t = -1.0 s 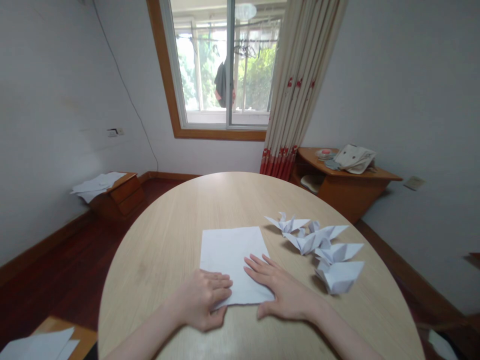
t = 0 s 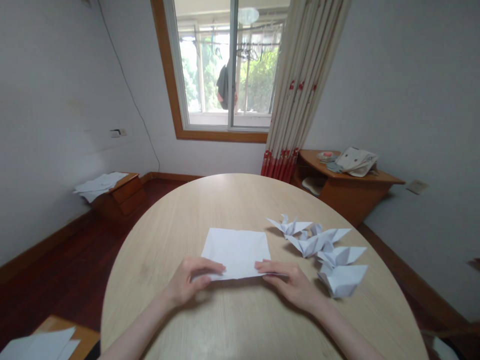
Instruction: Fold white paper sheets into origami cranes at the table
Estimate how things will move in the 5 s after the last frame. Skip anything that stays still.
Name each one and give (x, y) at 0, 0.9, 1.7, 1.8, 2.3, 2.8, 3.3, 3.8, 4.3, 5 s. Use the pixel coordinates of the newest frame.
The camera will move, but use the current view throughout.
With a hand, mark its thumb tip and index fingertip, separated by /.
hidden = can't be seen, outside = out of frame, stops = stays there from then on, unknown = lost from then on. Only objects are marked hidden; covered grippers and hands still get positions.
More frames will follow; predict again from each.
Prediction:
white square paper sheet: (237, 254) (237, 258) (236, 260) (237, 260) (236, 261) (238, 253) (239, 250) (239, 248) (235, 244) (236, 233)
left hand: (212, 278)/(224, 275) (217, 270)/(220, 257) (215, 257)/(213, 236) (220, 262)/(223, 239) (230, 275)/(229, 251) (238, 266)/(232, 246) (232, 262)/(230, 236) (231, 263)/(228, 232) (220, 243)/(229, 234) (218, 247)/(230, 243)
right hand: (262, 275)/(255, 274) (270, 266)/(260, 260) (265, 265)/(260, 243) (260, 269)/(250, 248) (250, 274)/(243, 253) (246, 263)/(243, 245) (244, 261)/(244, 242) (246, 261)/(243, 239) (250, 256)/(244, 234) (258, 262)/(244, 237)

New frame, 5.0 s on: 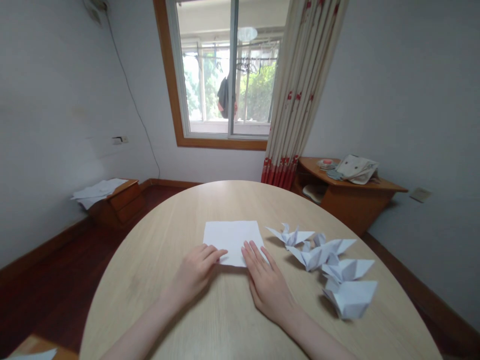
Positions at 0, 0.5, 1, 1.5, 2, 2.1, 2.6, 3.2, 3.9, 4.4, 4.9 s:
white square paper sheet: (234, 243) (235, 242) (237, 246) (237, 249) (238, 250) (239, 250) (240, 256) (238, 255) (237, 260) (237, 263) (233, 266)
left hand: (215, 258)/(227, 255) (219, 274)/(230, 260) (219, 279)/(231, 263) (223, 275)/(226, 267) (223, 270)/(217, 273) (223, 270)/(216, 272) (222, 273)/(214, 280) (230, 280)/(221, 285) (236, 298)/(229, 306) (231, 293)/(227, 301) (232, 299)/(228, 309)
right hand: (257, 275)/(242, 248) (255, 276)/(239, 258) (254, 287)/(237, 268) (258, 292)/(237, 276) (250, 270)/(247, 280) (251, 268)/(251, 280) (259, 262)/(258, 248) (246, 274)/(239, 254) (252, 283)/(240, 275) stops

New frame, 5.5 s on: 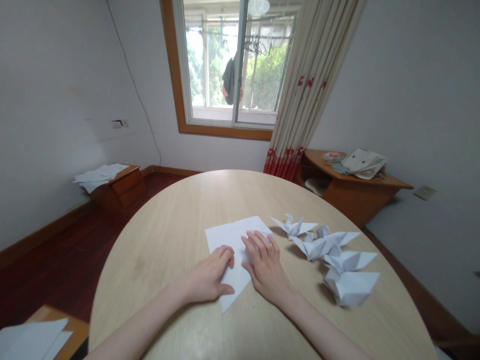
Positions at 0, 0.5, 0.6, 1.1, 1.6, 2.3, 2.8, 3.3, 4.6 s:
white square paper sheet: (235, 251) (233, 250) (232, 250) (229, 250) (228, 249) (229, 251) (228, 251) (228, 250) (233, 235)
left hand: (231, 292)/(233, 271) (234, 289)/(242, 264) (236, 289)/(244, 263) (234, 282)/(242, 259) (232, 272)/(241, 258) (231, 266)/(242, 259) (231, 265)/(241, 259) (231, 266)/(241, 259) (228, 262)/(229, 263)
right hand: (247, 259)/(242, 238) (252, 254)/(255, 230) (252, 253)/(256, 229) (252, 252)/(253, 240) (249, 255)/(255, 262) (247, 281)/(251, 289) (247, 298)/(254, 309) (246, 309)/(257, 318) (257, 263)/(249, 256)

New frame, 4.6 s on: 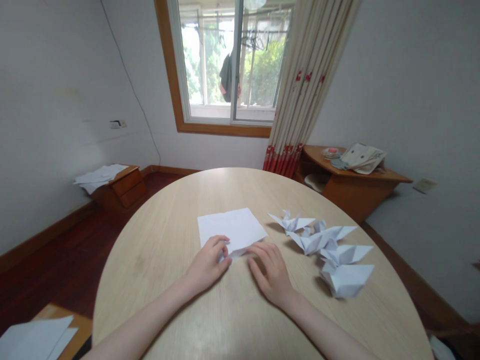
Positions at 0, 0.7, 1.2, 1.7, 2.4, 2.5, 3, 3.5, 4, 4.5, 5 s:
white square paper sheet: (230, 232) (227, 237) (228, 237) (229, 235) (228, 242) (228, 242) (227, 244) (223, 246) (222, 249) (212, 275) (205, 287)
left hand: (227, 258)/(227, 259) (227, 267)/(229, 266) (216, 275)/(239, 265) (226, 264)/(240, 259) (228, 249)/(231, 245) (229, 249)/(230, 243) (220, 240)/(217, 252) (217, 239)/(216, 241) (221, 239)/(217, 243) (233, 264)/(234, 266) (223, 277)/(234, 287)
right hand: (254, 258)/(246, 252) (252, 264)/(238, 259) (251, 264)/(240, 258) (249, 259)/(242, 254) (253, 248)/(253, 259) (253, 248)/(254, 259) (253, 248)/(254, 259) (254, 247)/(255, 258) (253, 250)/(254, 261) (246, 263)/(246, 272) (244, 271)/(245, 273)

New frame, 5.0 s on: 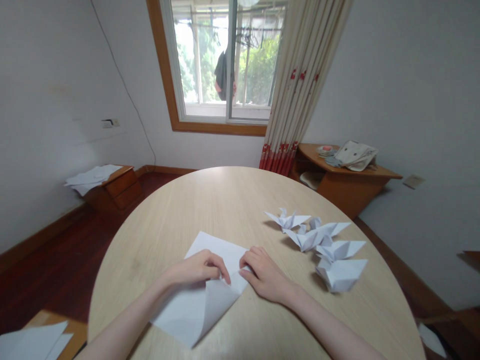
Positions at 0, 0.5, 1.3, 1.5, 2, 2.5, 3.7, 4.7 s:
white square paper sheet: (203, 287) (202, 293) (214, 307) (221, 308) (227, 306) (227, 304) stops
left hand: (221, 277)/(231, 287) (233, 288)/(226, 280) (236, 290)/(228, 287) (240, 294)/(242, 284) (242, 293)/(250, 284) (241, 290)/(247, 279) (240, 291)/(245, 283) (241, 288)/(242, 289)
right hand: (241, 269)/(242, 272) (240, 273)/(242, 272) (244, 261)/(243, 256) (245, 259)/(243, 248) (245, 255)/(241, 241) (246, 256)/(239, 249) (245, 262)/(241, 242) (256, 270)/(246, 248)

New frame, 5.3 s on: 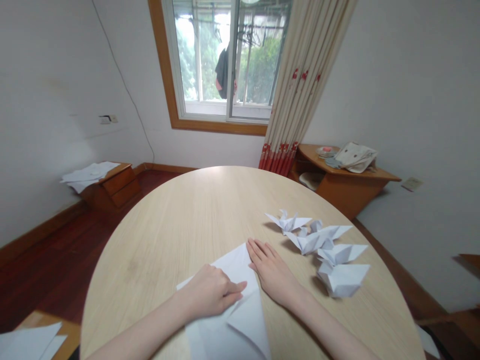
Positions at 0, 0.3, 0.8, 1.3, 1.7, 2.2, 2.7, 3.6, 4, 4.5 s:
white square paper sheet: (226, 306) (225, 307) (229, 307) (223, 305) (215, 294) (217, 295) (211, 286) (208, 268) (210, 247) (212, 243)
left hand: (240, 294)/(244, 292) (236, 294)/(242, 287) (233, 283)/(231, 291) (228, 266)/(225, 273) (225, 262)/(222, 263) (242, 285)/(226, 258) (249, 296)/(229, 259) (227, 267)/(224, 242) (217, 256)/(218, 241) (211, 252)/(213, 235)
right hand: (253, 262)/(242, 245) (253, 265)/(234, 252) (251, 260)/(236, 255) (250, 258)/(243, 251) (249, 263)/(242, 253) (250, 263)/(237, 251) (249, 265)/(237, 251) (247, 262)/(238, 251) (248, 262)/(239, 253) (245, 273)/(236, 273)

